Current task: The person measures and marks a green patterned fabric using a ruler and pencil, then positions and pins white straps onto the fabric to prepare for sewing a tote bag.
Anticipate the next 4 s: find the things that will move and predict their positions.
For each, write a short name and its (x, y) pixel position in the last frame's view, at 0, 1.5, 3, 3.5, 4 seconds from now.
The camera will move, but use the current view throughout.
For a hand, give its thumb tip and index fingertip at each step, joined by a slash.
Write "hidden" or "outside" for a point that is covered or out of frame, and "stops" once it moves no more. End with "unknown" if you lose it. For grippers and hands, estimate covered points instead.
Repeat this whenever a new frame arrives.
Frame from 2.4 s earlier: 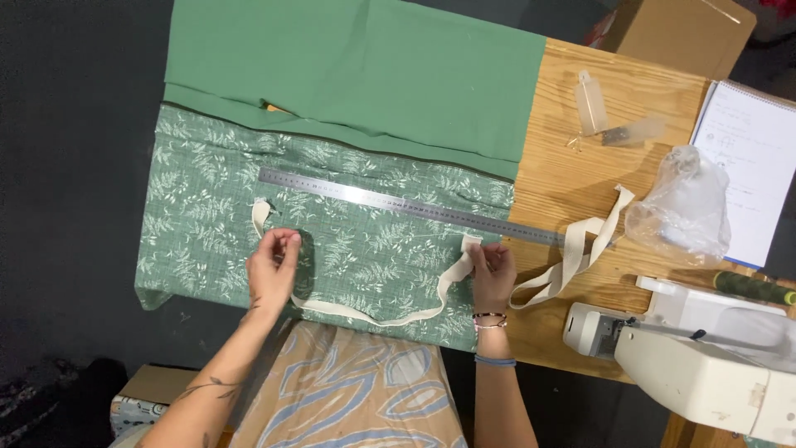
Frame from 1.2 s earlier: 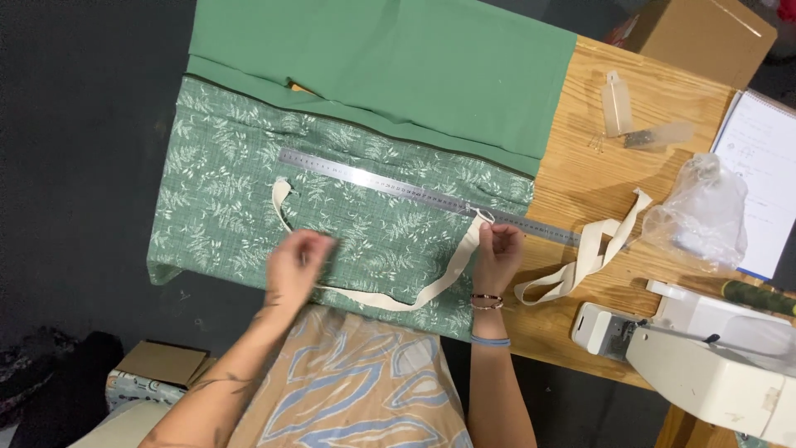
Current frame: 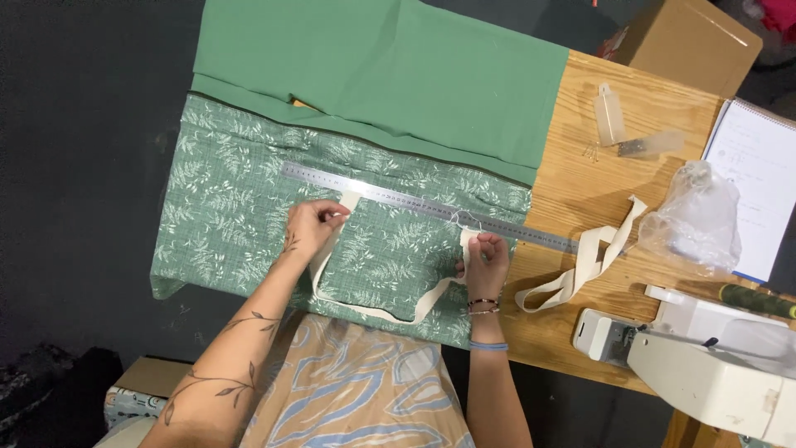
cream webbing strap: (373, 314) (387, 323) (380, 318) stops
left hand: (346, 221)/(348, 212) (341, 219)/(341, 188) (342, 216)/(345, 180) (342, 215)/(345, 172) (335, 161)/(340, 149)
right hand: (475, 239)/(478, 239) (448, 232)/(457, 231) (359, 158)/(361, 153) (356, 156)/(357, 154) (396, 167)/(399, 159)

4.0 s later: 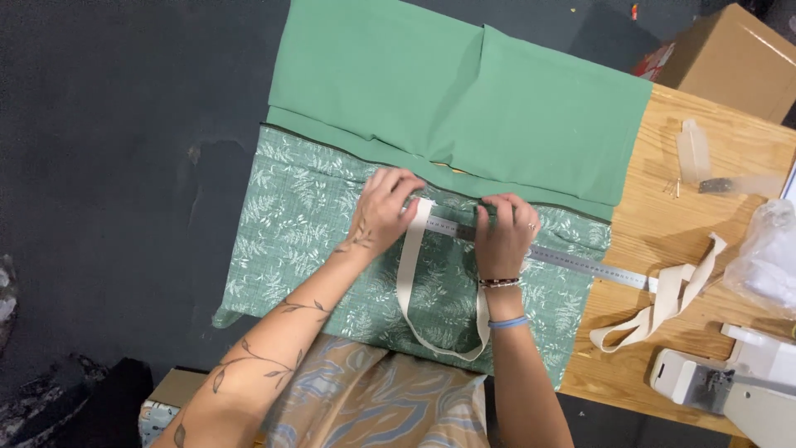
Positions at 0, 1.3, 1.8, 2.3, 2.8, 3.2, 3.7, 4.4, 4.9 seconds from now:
green leaf-patterned bag fabric with plain lining: (438, 187) (439, 194) (439, 197) (441, 195) (445, 199) (449, 196) (440, 201) stops
left hand: (416, 199)/(423, 187) (426, 204)/(428, 196) (430, 180)/(437, 174) (447, 194)/(461, 171) (458, 195)/(453, 191) (482, 172)/(465, 178) (439, 191)/(423, 184) (425, 195)/(418, 191) (439, 215)/(424, 210)
right hand: (480, 206)/(486, 199) (465, 208)/(470, 198) (497, 214)/(496, 204) (492, 207)/(487, 196) (520, 199)/(517, 192) (481, 226)/(485, 206) (477, 213)/(483, 204) (483, 215)/(478, 216) (472, 221)/(468, 207)

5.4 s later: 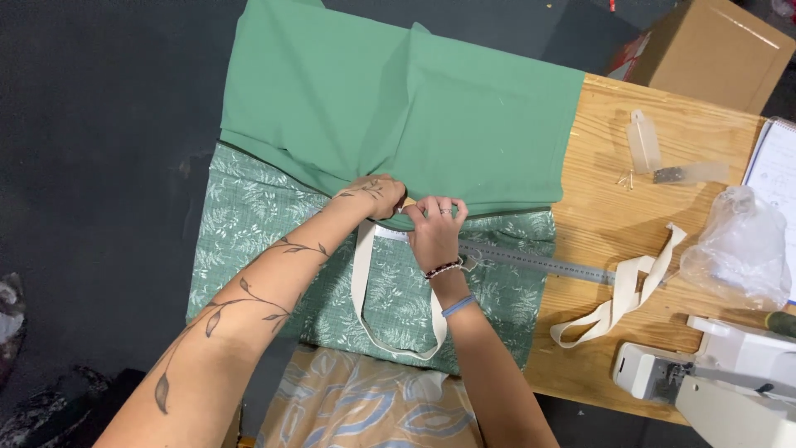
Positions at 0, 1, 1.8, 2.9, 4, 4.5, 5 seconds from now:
left hand: (396, 206)/(381, 206) (393, 201)/(391, 199) (393, 215)/(408, 195) (357, 263)/(358, 239) (357, 247)/(344, 216) stops
right hand: (415, 225)/(408, 216) (422, 214)/(423, 211) (503, 291)/(501, 291) (505, 300)/(507, 302) (554, 282)/(566, 263) stops

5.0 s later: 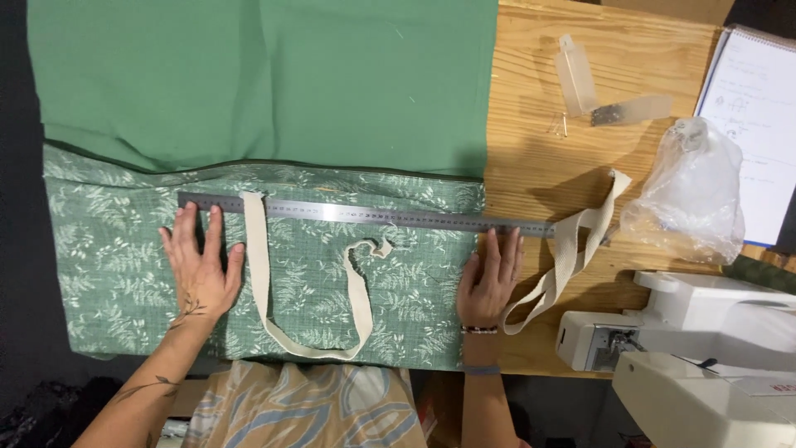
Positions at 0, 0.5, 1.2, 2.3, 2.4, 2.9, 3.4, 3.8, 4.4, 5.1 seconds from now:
left hand: (241, 243)/(217, 208) (238, 243)/(213, 208) (233, 246)/(207, 207) (236, 240)/(218, 207) (236, 240)/(218, 207) (234, 239)/(221, 207) (231, 241)/(221, 209) (231, 242)/(217, 210) (223, 241)/(208, 208) (209, 240)/(194, 210)
right hand: (475, 257)/(489, 230) (440, 271)/(444, 244) (439, 268)/(441, 241) (444, 270)/(454, 240) (443, 269)/(454, 240) (442, 269)/(454, 239) (441, 270)/(453, 241) (440, 269)/(451, 240) (251, 232)/(240, 207) (241, 227)/(244, 202)

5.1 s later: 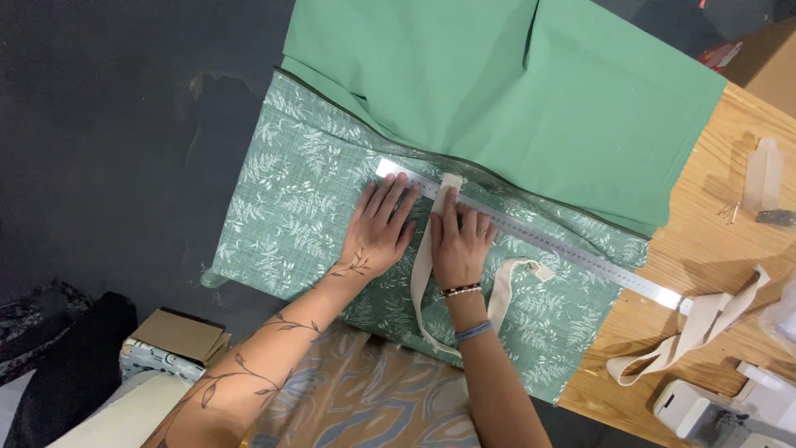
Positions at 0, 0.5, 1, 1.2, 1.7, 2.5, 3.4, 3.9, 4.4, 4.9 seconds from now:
left hand: (416, 217)/(423, 187) (418, 223)/(436, 195) (418, 228)/(437, 199) (418, 228)/(437, 198) (418, 231)/(439, 199) (418, 232)/(441, 198) (443, 215)/(437, 203) (440, 218)/(445, 190) (444, 203)/(451, 186) (440, 208)/(446, 196)
right hand: (434, 212)/(450, 191) (436, 216)/(450, 189) (438, 217)/(451, 190) (438, 217)/(451, 190) (438, 213)/(450, 181) (443, 213)/(443, 177) (449, 202)/(450, 173) (449, 206)/(448, 174) (567, 269)/(576, 256) (565, 298)/(577, 291)

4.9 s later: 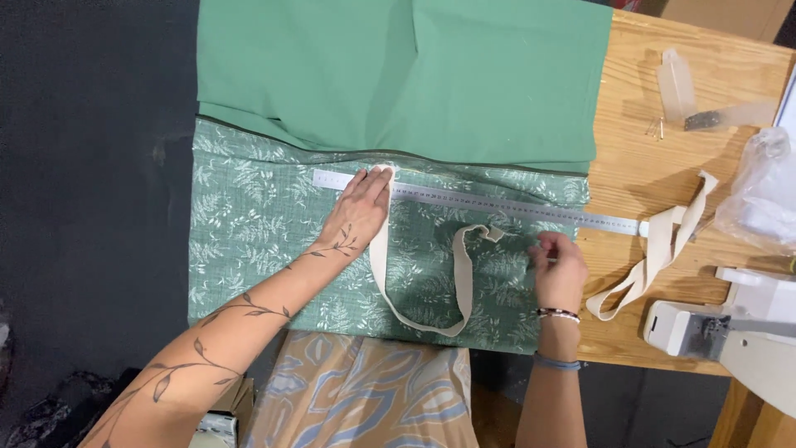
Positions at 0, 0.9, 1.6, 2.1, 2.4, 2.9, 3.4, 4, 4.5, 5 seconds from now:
left hand: (385, 198)/(388, 185) (385, 206)/(387, 183) (392, 203)/(389, 185) (396, 202)/(393, 184) (390, 198)/(393, 178) (388, 201)/(394, 178) (387, 200)/(395, 176) (382, 191)/(380, 171) (387, 188)/(379, 178) (381, 182)/(379, 171)
right hand: (531, 250)/(539, 240) (468, 203)/(464, 199) (406, 173)/(406, 172) (407, 177)/(406, 176) (410, 173)/(407, 171) (406, 168)/(406, 168) (406, 174)/(403, 171) stops

